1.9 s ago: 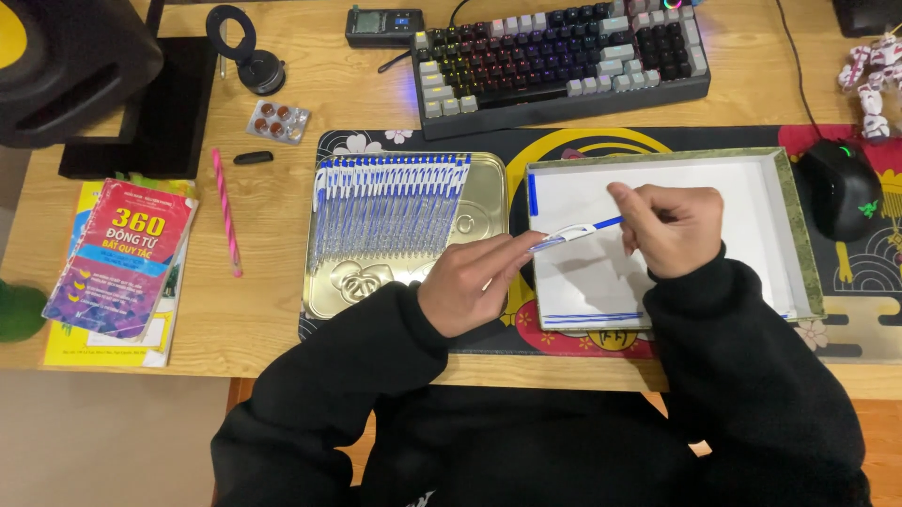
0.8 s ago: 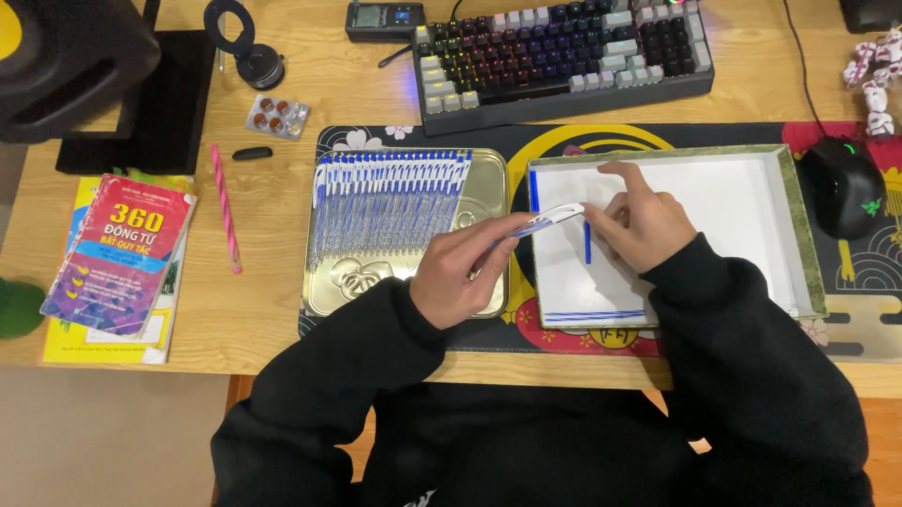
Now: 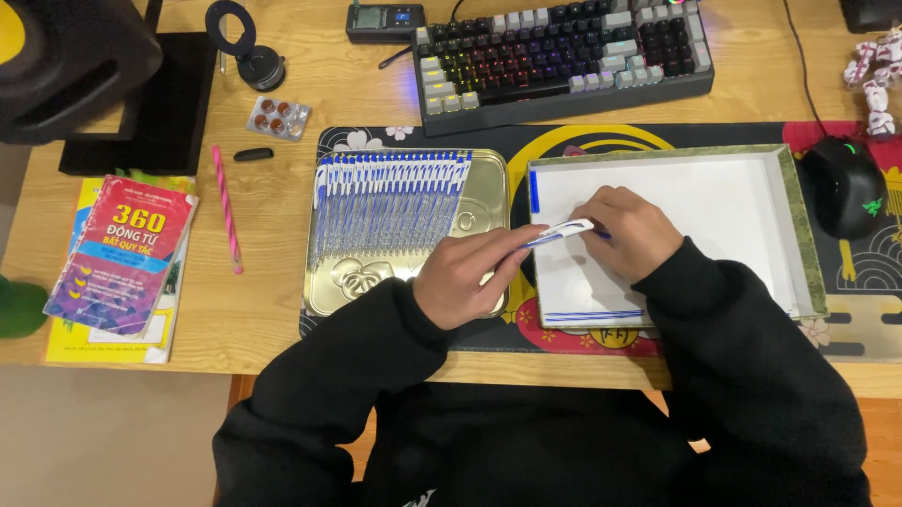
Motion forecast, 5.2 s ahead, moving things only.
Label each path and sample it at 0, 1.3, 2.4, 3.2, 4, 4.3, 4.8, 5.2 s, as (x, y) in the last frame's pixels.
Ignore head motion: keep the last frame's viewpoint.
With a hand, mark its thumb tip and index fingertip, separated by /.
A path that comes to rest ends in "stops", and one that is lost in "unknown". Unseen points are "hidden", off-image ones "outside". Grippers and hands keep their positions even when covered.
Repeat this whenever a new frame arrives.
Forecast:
white and clear pen barrel: (547, 237) (547, 245) (541, 223) (536, 229) (523, 246) (518, 244) stops
blue pen plunger: (602, 234) (546, 190) (538, 194) stops
thin blue ink refill: hidden hidden hidden hidden (596, 228) (607, 254) (575, 293) (581, 318)
left hand: (524, 250)/(552, 226) (528, 254)/(551, 239) (503, 239)/(532, 218) (510, 235)/(555, 223) (493, 245)/(557, 232) (488, 246)/(552, 227) (510, 257)/(556, 232) (510, 258)/(557, 233)
right hand: (581, 230)/(574, 217) (548, 251)/(540, 197) (574, 245)/(560, 211) (575, 232)/(559, 233) (640, 228)/(632, 234) (658, 245)/(642, 242) (582, 307)/(575, 287) (572, 321)/(571, 313)

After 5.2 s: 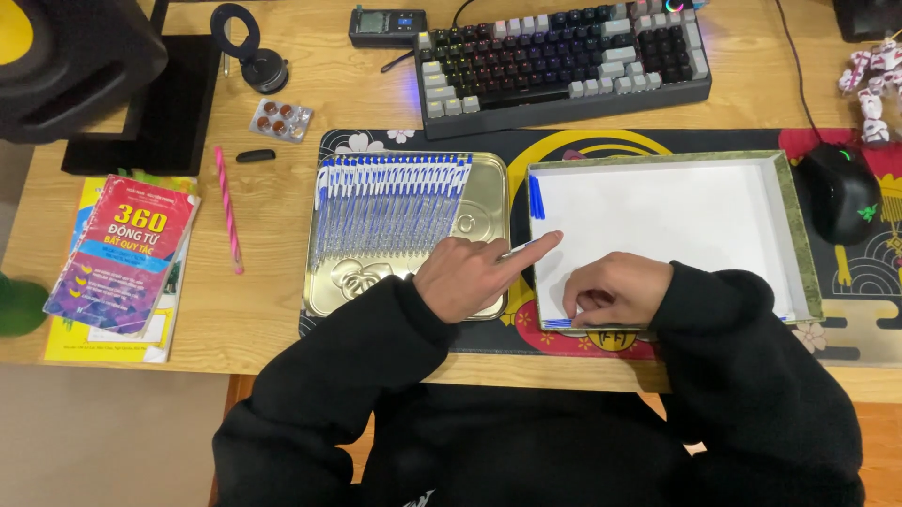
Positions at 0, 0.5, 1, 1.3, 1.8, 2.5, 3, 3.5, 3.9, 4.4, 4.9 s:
white and clear pen barrel: (516, 251) (515, 251) (541, 254) (542, 258) (543, 266) (542, 265) (548, 267) stops
left hand: (511, 261)/(557, 237) (514, 262)/(558, 236) (523, 263)/(556, 234) (514, 249)/(550, 240) (527, 255)/(548, 251) (525, 257)/(548, 249) (512, 252)/(551, 246) (510, 258)/(548, 249) (512, 257)/(550, 247) (531, 269)/(556, 253) (534, 270)/(555, 252)
right hand: (571, 324)/(570, 317) (568, 320)/(571, 315) (563, 273)/(551, 257) (561, 265)/(548, 262) (559, 270)/(551, 272) (597, 244)/(587, 247) (766, 235)/(767, 239) (777, 296)/(769, 289) (748, 286)/(753, 283) (607, 325)/(608, 299) (576, 340)/(581, 330)

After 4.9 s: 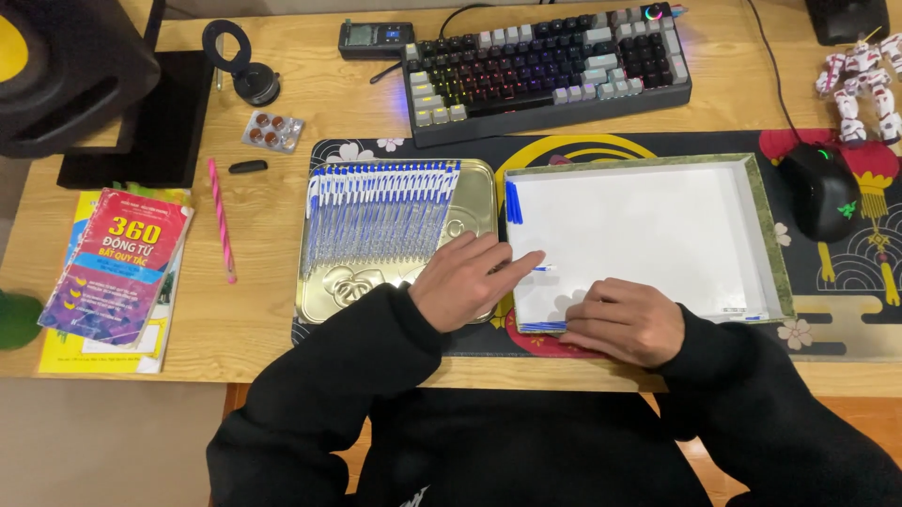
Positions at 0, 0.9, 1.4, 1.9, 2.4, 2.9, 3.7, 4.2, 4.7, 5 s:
shallow green box lid with white inside: (647, 244) (635, 242) (636, 239) (636, 239) (636, 239) (636, 239) (636, 239) (636, 239) (627, 232) (628, 232)
white and clear pen barrel: (537, 269) (537, 266) (532, 259) (624, 197) (682, 184) (674, 172) (666, 163) stops
left hand: (519, 272)/(539, 254) (523, 272)/(538, 254) (523, 266)/(533, 246) (515, 252)/(529, 226) (510, 259)/(527, 242) (507, 260)/(520, 245) (517, 269)/(510, 257) (508, 256)/(510, 242) (502, 251)/(506, 227) (496, 248)/(505, 220)
right hand: (561, 339)/(565, 330) (547, 334)/(549, 328) (541, 255)/(546, 248) (674, 201)/(675, 184) (749, 164)/(758, 158) (692, 202)/(690, 185) (689, 191)/(691, 168) (690, 192)/(691, 173) (695, 180)/(693, 169) (685, 184)/(684, 173)

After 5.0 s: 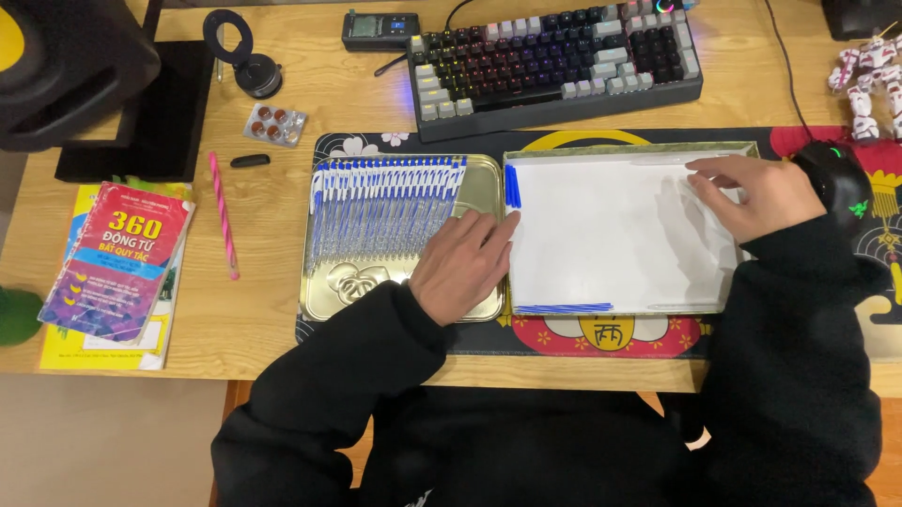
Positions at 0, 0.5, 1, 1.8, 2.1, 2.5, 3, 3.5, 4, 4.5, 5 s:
white and clear pen barrel: (457, 194) (465, 188) (478, 201) (475, 198) (501, 192) (544, 246) (541, 255) (530, 232) (530, 235) (528, 232) (523, 223)
blue pen plunger: (464, 162) (467, 160) (494, 180) (492, 179) (539, 178) (579, 246) (568, 231) (559, 217) (558, 218) (553, 214) (545, 204)
left hand: (504, 245)/(514, 217) (441, 219)/(462, 204) (443, 227)/(464, 200) (463, 215)/(463, 185) (476, 208)/(479, 190) (521, 256)/(537, 242) (525, 260)/(542, 242) (516, 248)/(529, 227) (518, 251)/(534, 226) (519, 249)/(531, 226) (513, 243)/(524, 216)
right hand: (696, 181)/(695, 169) (678, 191)/(675, 177) (675, 192)/(675, 177) (671, 194)/(668, 178) (667, 195)/(663, 181) (575, 251)/(562, 235) (555, 260)/(542, 242) (544, 278)/(525, 265) (528, 293)/(511, 284) (529, 288)/(515, 281) (519, 290)/(505, 285)

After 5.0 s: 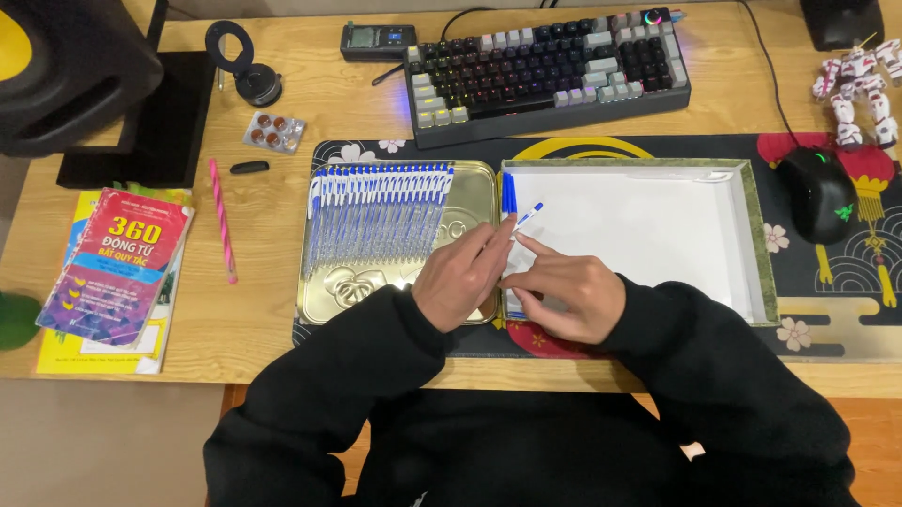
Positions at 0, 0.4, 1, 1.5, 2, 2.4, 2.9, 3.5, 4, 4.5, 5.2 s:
white and clear pen barrel: (516, 225) (524, 229) (530, 228) (536, 234) (536, 236) (537, 241) (536, 242) (541, 256) (538, 246) (524, 233) (526, 242)
blue pen plunger: (537, 207) (543, 213) (552, 210) (561, 220) (561, 223) (559, 230) (555, 234) (558, 251) (574, 241) (614, 195) (562, 199)
left hand: (506, 246)/(516, 220) (510, 250)/(520, 226) (512, 250)/(530, 224) (515, 252)/(528, 229) (512, 254)/(528, 232) (512, 259)/(532, 236) (506, 264)/(530, 239) (519, 269)/(539, 250) (518, 259)/(530, 243) (502, 246)/(512, 227) (511, 249)/(528, 232)
right hand: (512, 291)/(498, 287) (521, 288)/(504, 292) (572, 250)/(557, 279) (753, 160)/(771, 155) (733, 168)/(740, 173) (724, 164)/(734, 160) (702, 167)/(711, 142) (571, 249)/(554, 245) (592, 235)/(578, 235) (645, 194)/(637, 196) (570, 212)/(571, 207)

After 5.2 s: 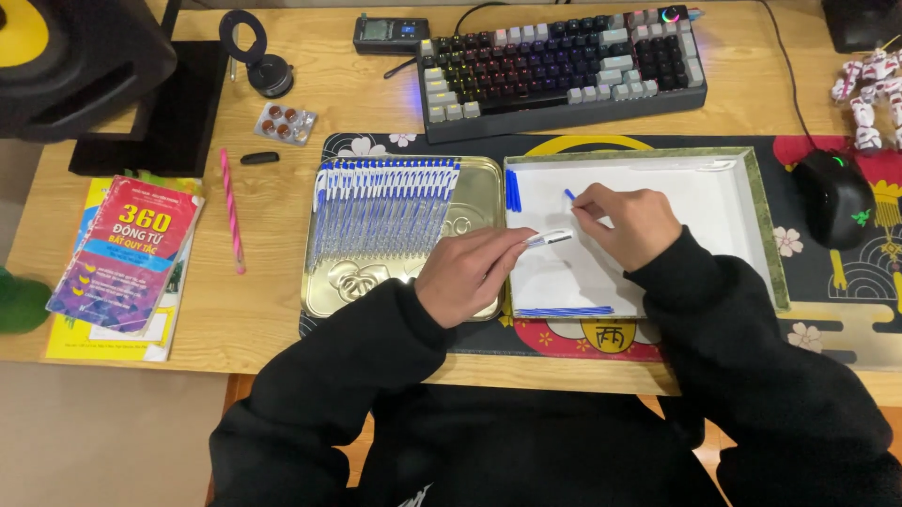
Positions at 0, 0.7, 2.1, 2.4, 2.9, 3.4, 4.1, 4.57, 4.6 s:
white and clear pen barrel: (536, 241) (535, 239) (535, 245) (535, 246) (525, 231) (516, 230) (504, 244) stops
blue pen plunger: (572, 199) (524, 175) (514, 182) stops
thin blue ink refill: hidden hidden hidden hidden hidden hidden (556, 230) (596, 217) (598, 216)
left hand: (520, 248)/(538, 231) (517, 250)/(534, 235) (520, 251)/(536, 242) (521, 253)/(537, 243) (511, 239)/(520, 226) (494, 225)/(508, 227) (496, 249)/(546, 228) (481, 245)/(541, 230) (480, 245)/(541, 230)
right hand: (580, 212)/(581, 207) (534, 211)/(531, 193) (530, 237)/(516, 211) (529, 239)/(513, 211) (539, 225)/(530, 220) (531, 237)/(534, 233) (568, 228)/(557, 230) (641, 217)/(637, 229) (644, 216)/(640, 228)

